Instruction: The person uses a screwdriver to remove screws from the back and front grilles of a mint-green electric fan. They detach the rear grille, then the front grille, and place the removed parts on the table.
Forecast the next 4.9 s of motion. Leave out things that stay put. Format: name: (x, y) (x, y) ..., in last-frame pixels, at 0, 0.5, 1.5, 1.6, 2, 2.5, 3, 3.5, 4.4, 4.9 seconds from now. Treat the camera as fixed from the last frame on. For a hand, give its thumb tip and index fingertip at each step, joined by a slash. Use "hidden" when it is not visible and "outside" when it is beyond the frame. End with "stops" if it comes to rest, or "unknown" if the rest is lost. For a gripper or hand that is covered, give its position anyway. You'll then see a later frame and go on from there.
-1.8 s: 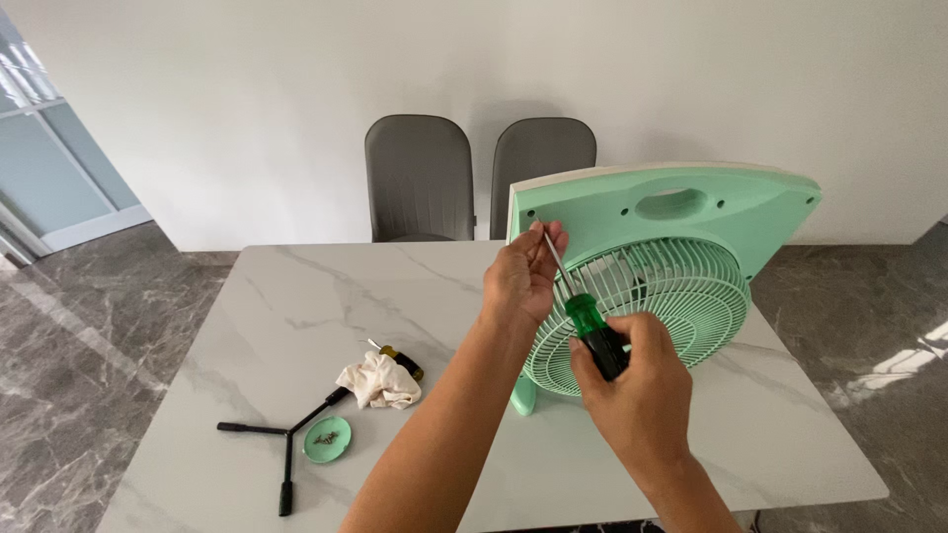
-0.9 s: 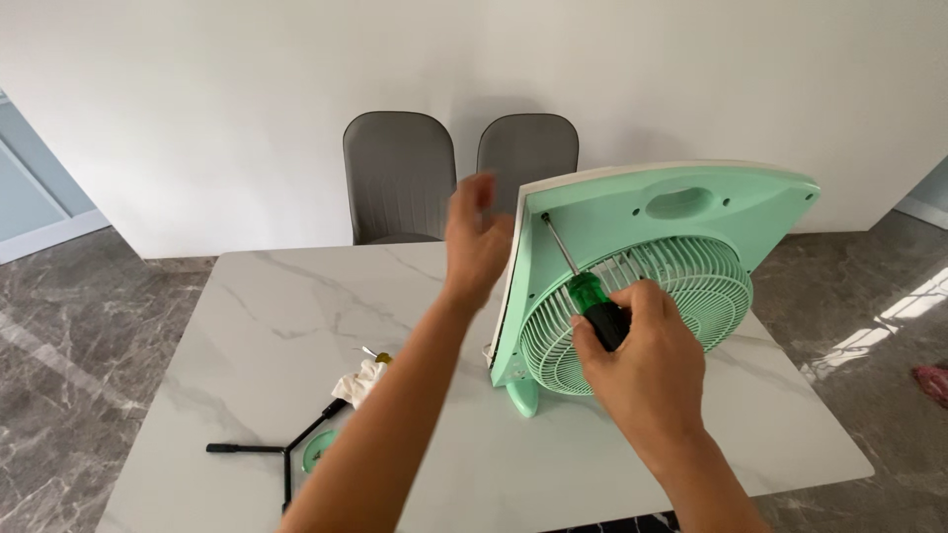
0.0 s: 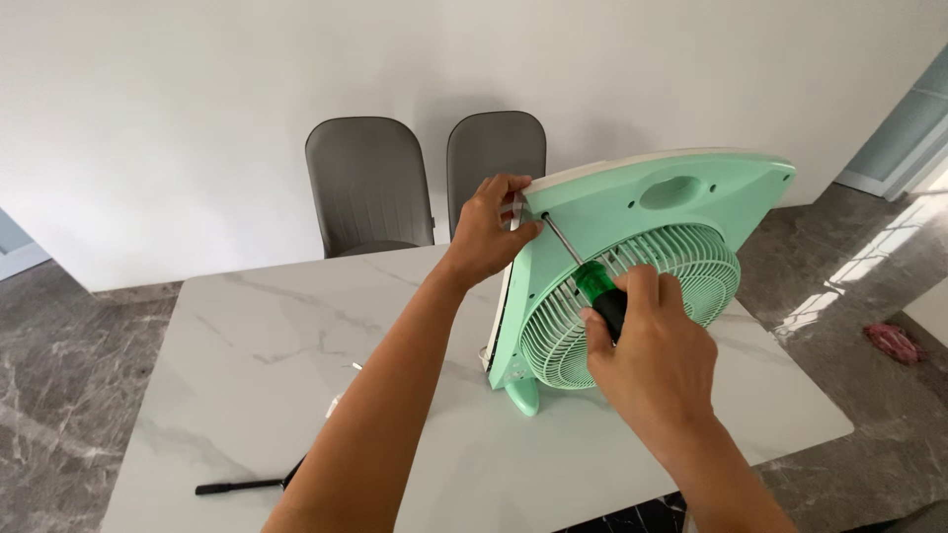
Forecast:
green and black handled screwdriver: (594, 281) (587, 282) (597, 298) (600, 300) (610, 312) (524, 351) (405, 439) (402, 454) (412, 462) (412, 462)
left hand: (538, 226)/(528, 182) (538, 228)/(529, 185) (541, 226)/(528, 178) (540, 228)/(528, 177) (509, 236)/(498, 215) (442, 273)/(449, 281) (340, 429)/(349, 423) (310, 474)/(313, 473) (487, 261)/(461, 238) (510, 217)/(491, 207)
right hand: (584, 317)/(624, 293) (585, 311)/(622, 290) (589, 321)/(624, 312) (592, 323)/(625, 314) (599, 336)/(630, 324) (528, 375)/(550, 356) (420, 457)/(428, 433) (412, 472)/(420, 450) (614, 233)/(628, 212) (592, 188)/(592, 155)

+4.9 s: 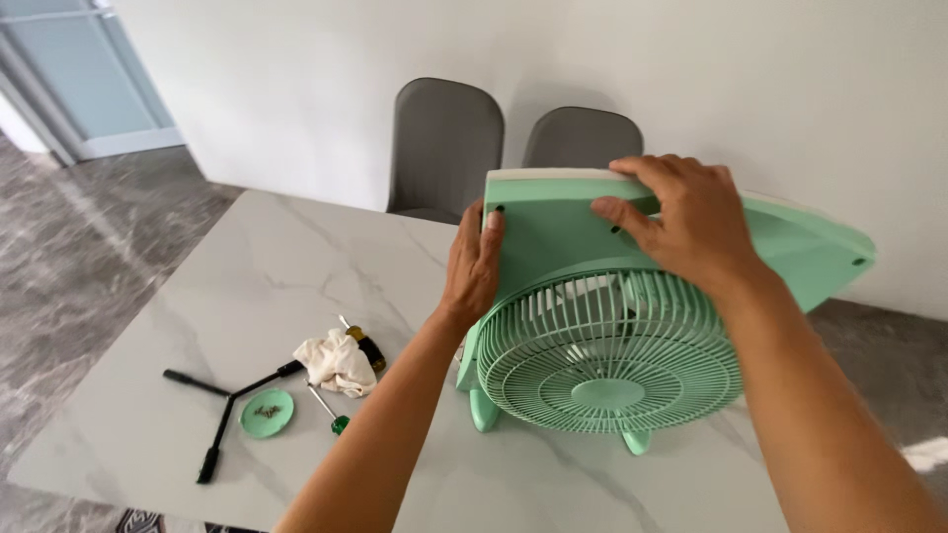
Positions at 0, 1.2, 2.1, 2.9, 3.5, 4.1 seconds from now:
mint-green electric fan: (630, 303) (600, 255) (594, 271) (502, 384) stops
green and black handled screwdriver: (339, 423) (339, 423) (339, 423) (339, 423) (339, 414) (458, 391)
left hand: (492, 215)/(494, 201) (509, 150)/(498, 163) (468, 202)/(464, 179) (393, 274)/(397, 249) (254, 380)/(266, 374) (428, 262)/(419, 184)
right hand: (593, 211)/(618, 173) (579, 128)/(593, 127) (555, 173)/(579, 138) (441, 278)/(444, 274) (340, 439)/(358, 415) (446, 448)/(492, 420)

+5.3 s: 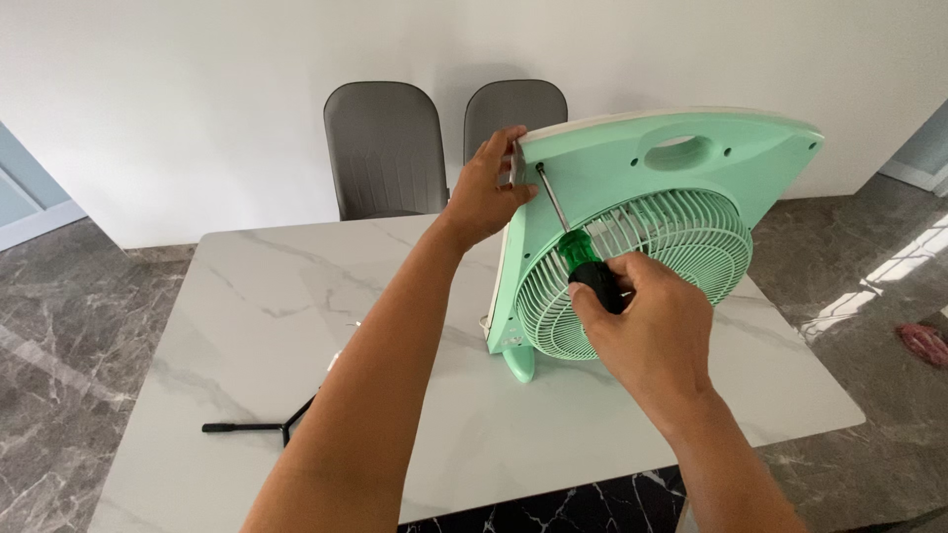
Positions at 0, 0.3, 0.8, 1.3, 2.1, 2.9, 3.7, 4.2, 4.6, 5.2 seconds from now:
green and black handled screwdriver: (578, 250) (569, 245) (563, 234) (575, 227) (557, 235) (565, 230) (567, 231) (566, 227) (556, 228) (558, 237)
right hand: (577, 294)/(600, 289) (566, 284)/(592, 284) (565, 271)/(595, 265) (582, 252)/(614, 226) (549, 261)/(579, 233) (557, 263)/(604, 226) (557, 242)/(605, 231) (571, 231)/(603, 231) (565, 237)/(588, 267) (577, 227)/(565, 263)

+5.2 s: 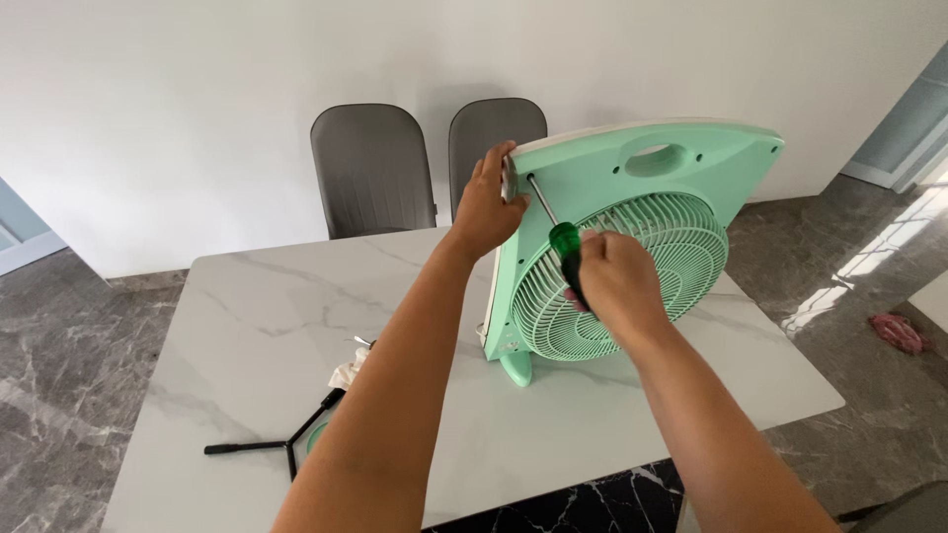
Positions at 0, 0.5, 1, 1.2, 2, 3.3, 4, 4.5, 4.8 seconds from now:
right hand: (580, 231)/(570, 265) (574, 234)/(558, 259) (561, 256)/(577, 257) (581, 243)/(593, 278) (533, 265)/(597, 248) (594, 241)/(615, 287) (563, 251)/(625, 248) (569, 248)/(614, 257) (581, 255)/(611, 281)

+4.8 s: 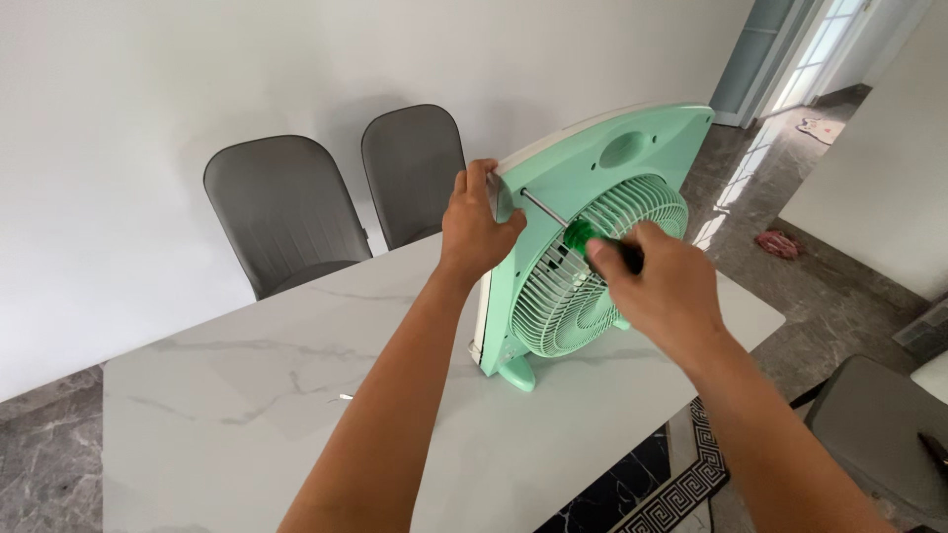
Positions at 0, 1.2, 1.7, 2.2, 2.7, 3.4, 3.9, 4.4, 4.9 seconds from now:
mint-green electric fan: (588, 240) (588, 240) (588, 240) (588, 240) (588, 240) (588, 240) (589, 235) (592, 221) (568, 226)
green and black handled screwdriver: (581, 235) (583, 240) (587, 234) (582, 239) (585, 234) (579, 238) (654, 225) (714, 169) (669, 168)
left hand: (519, 215)/(492, 165) (520, 216)/(494, 165) (521, 217)/(493, 165) (520, 216)/(494, 165) (520, 215)/(494, 163) (520, 214)/(492, 163) (522, 210)/(480, 157) (524, 228)/(480, 215) (508, 242)/(473, 236)
right hand: (598, 252)/(626, 268) (611, 237)/(614, 291) (614, 232)/(616, 277) (609, 235)/(608, 281) (600, 257)/(621, 268) (612, 230)/(598, 272) (669, 238)/(656, 245) (693, 185)/(694, 180) (660, 179)/(650, 177)

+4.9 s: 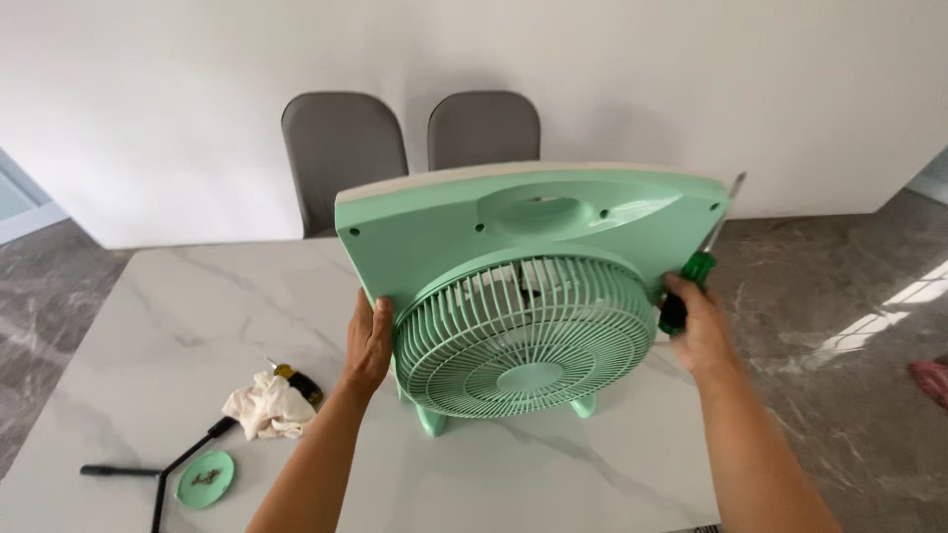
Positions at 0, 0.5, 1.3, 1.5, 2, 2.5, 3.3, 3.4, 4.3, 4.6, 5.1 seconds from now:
mint-green electric fan: (526, 296) (514, 284) (512, 277) (510, 278) (510, 278) (517, 273) (521, 284) (530, 281) (557, 281) (550, 281) (542, 280)
green and black handled screwdriver: (696, 269) (682, 263) (638, 230) (636, 239) (634, 246) (646, 243) (666, 257) (663, 260) (687, 341) (680, 338) (672, 317)
left hand: (381, 297)/(381, 272) (377, 287)/(381, 276) (379, 242)/(394, 259) (376, 242)/(392, 264) (378, 229)/(390, 246) (372, 234)/(384, 248) (620, 195)/(603, 108) (653, 227)/(658, 119) (647, 252)/(652, 141) stops
right hand: (673, 280)/(671, 271) (657, 267)/(655, 258) (620, 237)/(616, 243) (618, 250)/(616, 250) (615, 260)/(614, 254) (623, 256)/(624, 250) (643, 275)/(645, 262) (642, 276)/(644, 261) (679, 356)/(691, 359) (673, 350)/(686, 357) (664, 330)/(675, 340)

